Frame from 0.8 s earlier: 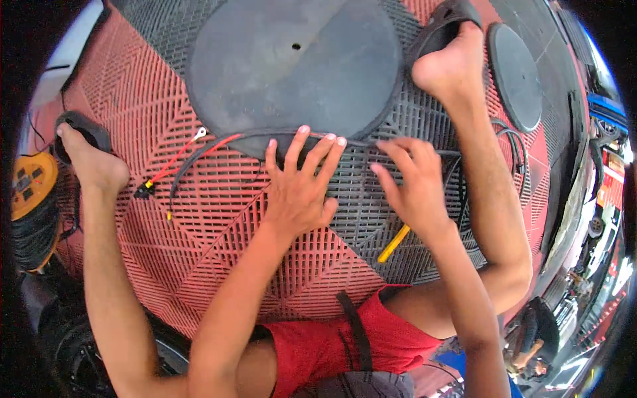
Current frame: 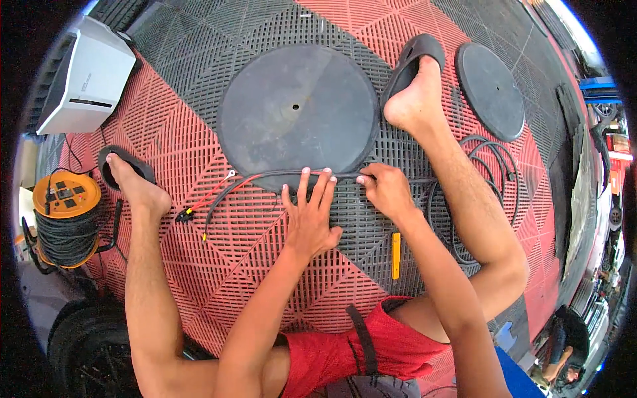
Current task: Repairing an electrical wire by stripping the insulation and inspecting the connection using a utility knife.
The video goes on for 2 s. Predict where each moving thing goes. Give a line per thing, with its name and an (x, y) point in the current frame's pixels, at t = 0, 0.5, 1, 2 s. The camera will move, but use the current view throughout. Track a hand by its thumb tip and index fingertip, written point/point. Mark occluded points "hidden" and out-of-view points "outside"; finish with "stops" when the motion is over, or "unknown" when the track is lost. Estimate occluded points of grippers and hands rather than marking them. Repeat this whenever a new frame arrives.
yellow utility knife: (396, 256) (396, 256) (361, 245) (334, 241)
left hand: (333, 227)/(330, 179) (336, 219)/(336, 192) (142, 243)/(136, 214) (197, 232)/(187, 204)
right hand: (362, 177)/(364, 173) (373, 220)/(361, 203) (369, 249)/(355, 230) (399, 209)/(412, 183)

